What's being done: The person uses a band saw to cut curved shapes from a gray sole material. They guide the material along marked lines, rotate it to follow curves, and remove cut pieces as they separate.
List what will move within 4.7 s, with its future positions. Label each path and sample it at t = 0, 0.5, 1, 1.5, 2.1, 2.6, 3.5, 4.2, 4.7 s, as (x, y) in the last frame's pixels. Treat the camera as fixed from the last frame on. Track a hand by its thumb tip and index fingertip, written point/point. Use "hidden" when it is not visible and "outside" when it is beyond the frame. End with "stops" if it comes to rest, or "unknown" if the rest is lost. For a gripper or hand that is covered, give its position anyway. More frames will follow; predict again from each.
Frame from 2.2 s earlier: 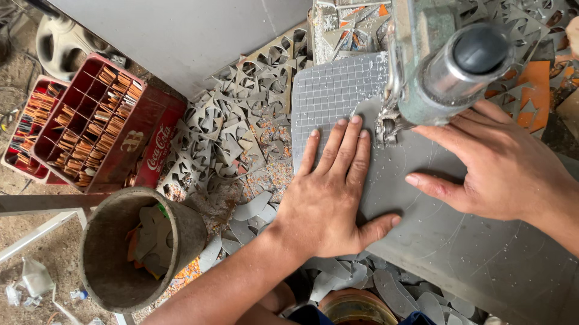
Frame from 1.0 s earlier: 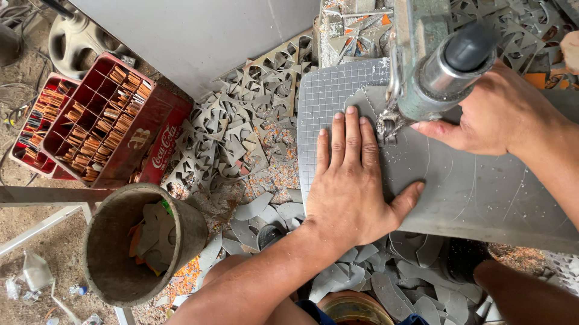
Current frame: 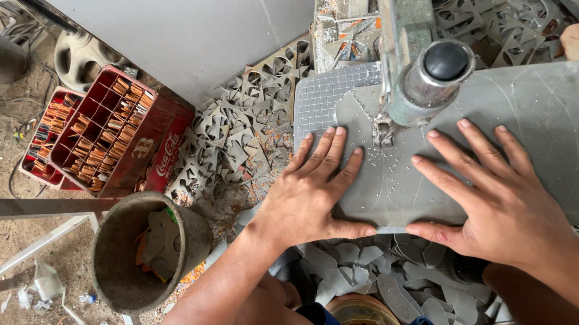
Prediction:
gray sole sheet with marked curves: (470, 144) (461, 136) (458, 130) (453, 123) (452, 117) (449, 108) (441, 92) (438, 79) (433, 73)
left hand: (372, 236)/(356, 149) (369, 225)/(357, 143) (370, 218)/(355, 137) (372, 212)/(354, 134) (374, 205)/(355, 127) (377, 197)/(354, 121) (381, 187)/(355, 118) (386, 179)/(355, 116) (388, 175)/(360, 115)
right hand: (416, 236)/(423, 164) (414, 227)/(424, 158) (416, 218)/(428, 152) (420, 212)/(430, 148) (421, 204)/(435, 156) (418, 195)/(432, 147) (423, 177)/(439, 134) (423, 165)/(445, 124) (423, 161)/(445, 121)

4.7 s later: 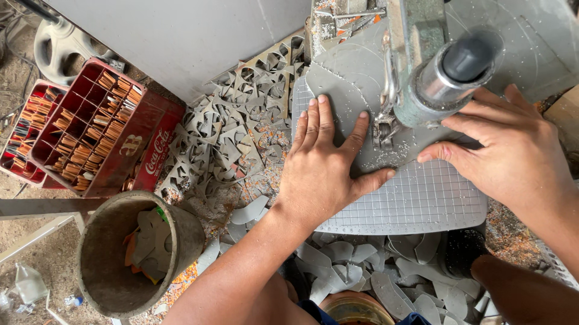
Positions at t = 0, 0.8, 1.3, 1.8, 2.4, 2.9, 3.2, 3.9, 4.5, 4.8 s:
gray sole sheet with marked curves: (439, 72) (422, 55) (408, 51) (390, 56) (376, 52) (361, 59) (351, 59) (329, 57) (315, 60) (297, 71)
left hand: (392, 176)/(363, 114) (395, 164)/(365, 112) (399, 160)/(367, 107) (357, 175)/(366, 136) (357, 168)/(363, 126) (362, 166)/(358, 121) (364, 162)/(358, 122) (369, 160)/(346, 120) (335, 151)/(339, 120) (335, 161)/(338, 139)
right hand: (425, 161)/(448, 121) (423, 142)/(435, 106) (423, 129)/(433, 109) (407, 162)/(428, 126) (407, 146)/(416, 127) (439, 82)/(436, 73) (464, 36)/(460, 39) (414, 96)/(435, 61) (389, 170)/(417, 130) (392, 164)/(413, 143)

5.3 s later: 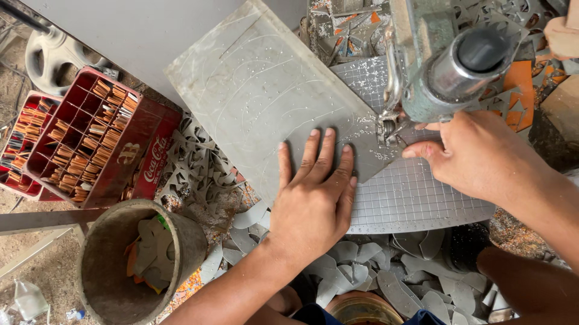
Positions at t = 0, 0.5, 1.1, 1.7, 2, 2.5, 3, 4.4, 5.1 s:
gray sole sheet with marked curves: (276, 107) (269, 126) (266, 126) (265, 121) (264, 118) (266, 111) (300, 45) (525, 109) (509, 145)
left hand: (352, 183)/(349, 149) (359, 188)/(362, 155) (363, 182)/(363, 148) (363, 173)/(361, 139) (362, 168)/(360, 134) (362, 160)/(360, 127) (342, 120)/(330, 77) (386, 200)/(386, 183) (370, 215)/(358, 205)
right hand: (414, 151)/(429, 140) (416, 143)/(460, 153) (419, 134)/(417, 128) (427, 124)/(425, 119) (422, 123)/(420, 115) (422, 125)/(423, 110) (426, 122)/(434, 120) (409, 246)/(392, 220) (427, 225)/(422, 170)

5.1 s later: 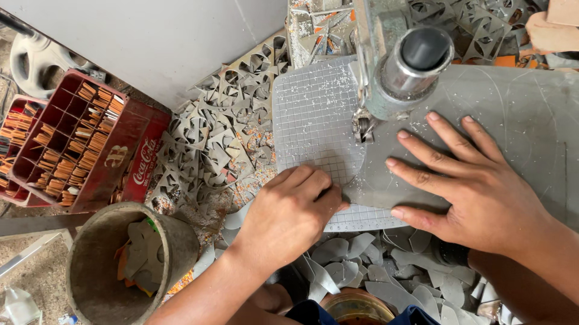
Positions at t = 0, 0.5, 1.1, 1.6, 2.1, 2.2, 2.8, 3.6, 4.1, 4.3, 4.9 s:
gray sole sheet with marked curves: (470, 140) (457, 126) (454, 121) (461, 115) (466, 105) (465, 105) (463, 94) (461, 91) (464, 89) (469, 92) (483, 121)
left hand: (342, 212)/(330, 202) (342, 205)/(331, 197) (341, 203)/(329, 196) (343, 201)/(331, 192) (348, 196)/(336, 186) (348, 194)/(337, 184) (347, 183)/(336, 175) (344, 176)/(333, 168) (341, 169)/(330, 159) (339, 164)/(328, 153) outside/(436, 319)
right hand: (397, 220)/(392, 167) (396, 206)/(389, 155) (396, 204)/(389, 154) (397, 203)/(387, 152) (403, 195)/(390, 146) (402, 192)/(389, 143) (401, 183)/(389, 134) (398, 176)/(390, 129) (395, 171)/(394, 125) (392, 172)/(395, 126) (386, 172)/(394, 124)

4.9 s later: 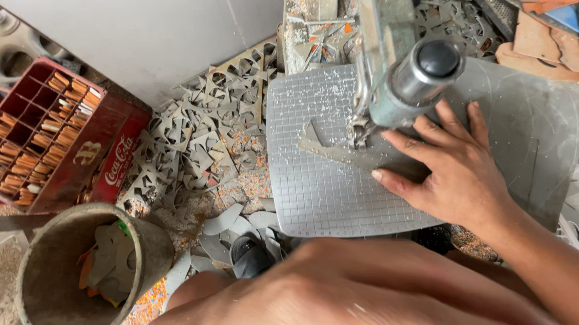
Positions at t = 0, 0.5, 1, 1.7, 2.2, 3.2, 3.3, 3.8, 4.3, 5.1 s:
gray sole sheet with marked curves: (470, 135) (466, 149) (468, 146) (461, 149) (463, 147) (459, 164) (461, 166) (459, 173) (453, 175) (441, 181)
left hand: outside/(444, 324) outside outside (326, 164)/(331, 144) (339, 166)/(340, 149) (325, 144)/(337, 129) (332, 146)/(337, 129) (338, 145)/(335, 128) (335, 140)/(331, 119) (332, 129)/(330, 107)
right hand: (378, 180)/(386, 134) (378, 181)/(385, 137) (375, 174)/(385, 130) (375, 180)/(387, 134) (382, 187)/(380, 141) (380, 195)/(377, 155) (377, 199)/(376, 158) (374, 198)/(371, 163) (370, 191)/(368, 156) (384, 164)/(374, 140)

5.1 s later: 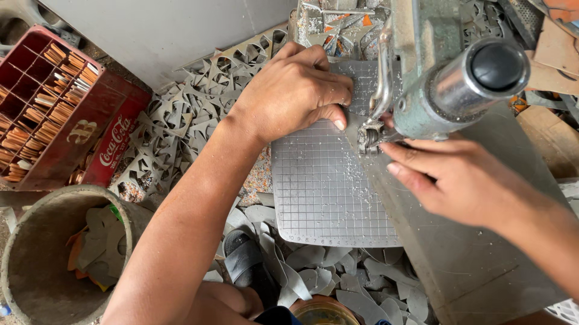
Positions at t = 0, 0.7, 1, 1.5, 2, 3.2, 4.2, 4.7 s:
gray sole sheet with marked curves: (457, 199) (438, 245) (387, 250) (319, 237) (305, 228) (314, 213) (324, 196) (326, 192)
left hand: (343, 131)/(342, 105) (361, 305)/(356, 285) (290, 264)/(280, 248) (269, 196)/(244, 148) (335, 273)/(342, 231) (355, 255)/(356, 214) (346, 249)/(357, 197) (341, 248)/(358, 194)
right hand: (395, 173)/(386, 146) (391, 191)/(391, 156) (385, 220)/(390, 182) (374, 269)/(372, 222) (376, 253)/(381, 195) (389, 225)/(386, 169) (393, 201)/(392, 147) (397, 198)/(397, 152)

